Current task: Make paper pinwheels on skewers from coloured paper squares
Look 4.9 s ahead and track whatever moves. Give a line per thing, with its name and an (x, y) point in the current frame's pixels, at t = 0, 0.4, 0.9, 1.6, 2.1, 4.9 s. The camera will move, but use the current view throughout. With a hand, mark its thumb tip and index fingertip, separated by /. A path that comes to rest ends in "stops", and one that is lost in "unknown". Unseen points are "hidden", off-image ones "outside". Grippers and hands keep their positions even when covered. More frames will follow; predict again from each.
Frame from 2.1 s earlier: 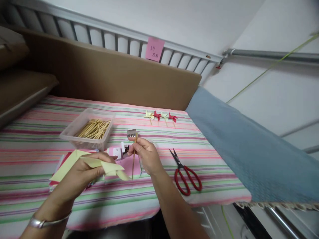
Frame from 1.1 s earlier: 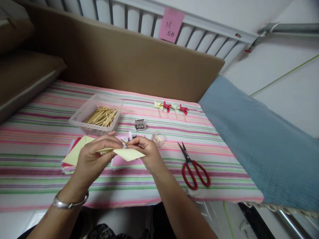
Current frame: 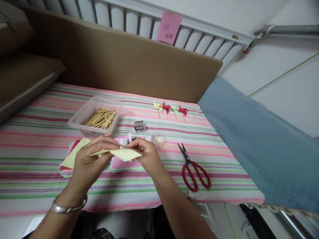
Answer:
yellow paper pinwheel: (119, 154) (119, 154) (115, 151) (115, 149) (107, 141) (193, 111)
left hand: (117, 150)/(120, 149) (117, 150)/(119, 149) (116, 148)/(117, 149) (112, 148)/(115, 148) (110, 142)/(104, 142) unknown
right hand: (124, 150)/(127, 149) (124, 150)/(126, 150) (123, 151)/(128, 150) (123, 151)/(128, 151) (128, 151)/(127, 148) (202, 121)/(198, 118)

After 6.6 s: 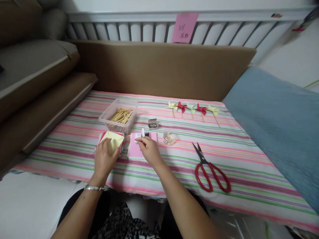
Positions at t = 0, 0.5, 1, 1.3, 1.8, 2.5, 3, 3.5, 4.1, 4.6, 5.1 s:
yellow paper square: (113, 140) (114, 141) (114, 141) (113, 141) (138, 140) (132, 152) (111, 171) (122, 178) (118, 184) (116, 186) (122, 189)
red-handled scissors: (206, 166) (206, 166) (206, 166) (206, 166) (206, 166) (206, 166) (204, 165) (226, 193) outside outside outside
left hand: (119, 148)/(112, 139) (120, 146)/(112, 140) (112, 145)/(114, 144) (109, 146)/(113, 142) (125, 153)/(119, 140) (129, 158)/(128, 150) (98, 191)/(103, 181) outside/(108, 211) outside/(102, 238) outside outside
right hand: (139, 142)/(134, 141) (139, 143)/(135, 142) (139, 145)/(135, 144) (139, 145)/(135, 144) (142, 145)/(143, 142) (151, 161)/(151, 154) (206, 180)/(207, 170) (227, 207)/(224, 190) unknown

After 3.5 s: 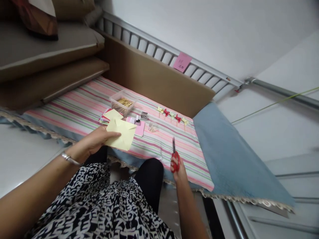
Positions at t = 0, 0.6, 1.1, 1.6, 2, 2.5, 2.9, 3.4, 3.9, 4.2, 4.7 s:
yellow paper square: (121, 134) (119, 137) (118, 137) (122, 139) (121, 140) (121, 139) (121, 139) (119, 140) (135, 163) (143, 152) (129, 146)
red-handled scissors: (174, 155) (142, 184) (139, 184) (139, 182) (138, 181) (138, 180) (138, 180) (154, 182) (151, 157) (159, 154) (153, 165)
left hand: (123, 135)/(124, 131) (121, 139)/(123, 136) (120, 140)/(121, 138) (122, 141)/(124, 139) (123, 142)/(125, 139) (123, 141)/(125, 138) (123, 141)/(125, 139) (122, 143)/(123, 141) (139, 162)/(139, 161) (139, 151)/(142, 149) (133, 147)/(132, 141)
right hand: (172, 156)/(173, 153) (133, 191)/(133, 183) (130, 192)/(129, 187) (129, 188)/(129, 187) (127, 185)/(128, 184) (127, 184)/(127, 183) (127, 184)/(128, 183) (147, 183)/(145, 166) (144, 162)/(145, 148) (149, 155)/(154, 146) (143, 168)/(146, 156)

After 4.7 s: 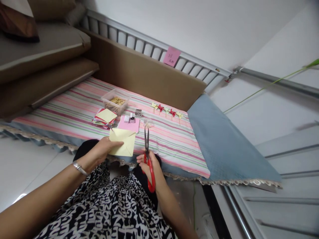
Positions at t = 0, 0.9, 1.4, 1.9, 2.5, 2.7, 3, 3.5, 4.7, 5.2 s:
yellow paper square: (122, 142) (120, 142) (119, 142) (119, 141) (123, 154) (124, 160) (128, 150) (121, 142) stops
red-handled scissors: (148, 159) (138, 174) (137, 174) (137, 174) (151, 162) (141, 152) (147, 146) (145, 151) (139, 172) (139, 172)
left hand: (126, 143)/(125, 138) (122, 143)/(123, 140) (122, 143)/(123, 139) (122, 143)/(123, 139) (123, 156)/(125, 154) (125, 162)/(128, 159) (125, 146)/(128, 145) (125, 143)/(124, 138) (122, 143)/(123, 139) (122, 143)/(123, 139)
right hand: (138, 162)/(140, 151) (129, 177)/(129, 177) (129, 177)/(129, 178) (129, 177)/(129, 178) (141, 167)/(143, 153) (135, 158)/(134, 147) (138, 150)/(141, 142) (135, 154)/(138, 146) (131, 174)/(131, 175) (132, 176)/(131, 176)

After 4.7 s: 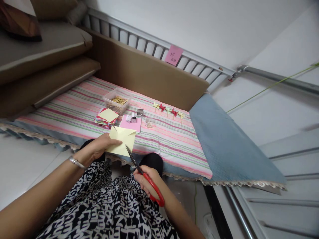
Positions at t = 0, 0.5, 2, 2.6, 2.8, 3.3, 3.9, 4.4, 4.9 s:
yellow paper square: (121, 141) (122, 141) (121, 141) (129, 159) (128, 159) (131, 144) (125, 139) stops
red-handled scissors: (142, 173) (141, 172) (141, 173) (155, 153) (143, 148) (148, 146) (146, 172) (144, 172) (142, 172)
left hand: (124, 143)/(125, 139) (124, 144)/(126, 139) (123, 143)/(125, 139) (127, 162)/(131, 159) (129, 160)/(132, 157) (135, 147)/(135, 143) (126, 141)/(126, 138) stops
right hand: (133, 175)/(133, 175) (134, 176)/(134, 176) (133, 178)/(132, 176) (145, 157)/(148, 146) (137, 155)/(138, 143) (139, 147)/(144, 142) (139, 173)/(138, 175) (137, 173)/(137, 177) (135, 174)/(136, 178)

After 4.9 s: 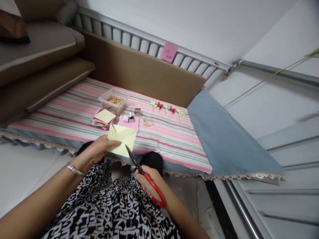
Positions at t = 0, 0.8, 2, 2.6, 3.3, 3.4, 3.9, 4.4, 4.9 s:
yellow paper square: (121, 140) (122, 140) (130, 144) (123, 142) (123, 143) (123, 143) (123, 143) (122, 141) (119, 134)
red-handled scissors: (142, 173) (143, 174) (147, 146) (147, 172) (145, 172) (145, 172) (145, 172) (146, 173) (175, 146)
left hand: (123, 144)/(124, 139) (123, 143)/(125, 139) (132, 148)/(133, 143) (124, 145)/(125, 142) (125, 146)/(127, 143) (125, 147)/(127, 143) (125, 146)/(126, 142) (123, 144)/(125, 140) (121, 138)/(122, 131)
right hand: (134, 175)/(135, 178) (136, 179)/(135, 179) (138, 148)/(142, 140) (141, 176)/(140, 174) (139, 177)/(138, 178) (138, 177)/(138, 177) (139, 176)/(139, 177) (145, 181)/(140, 175) (173, 146)/(175, 144)

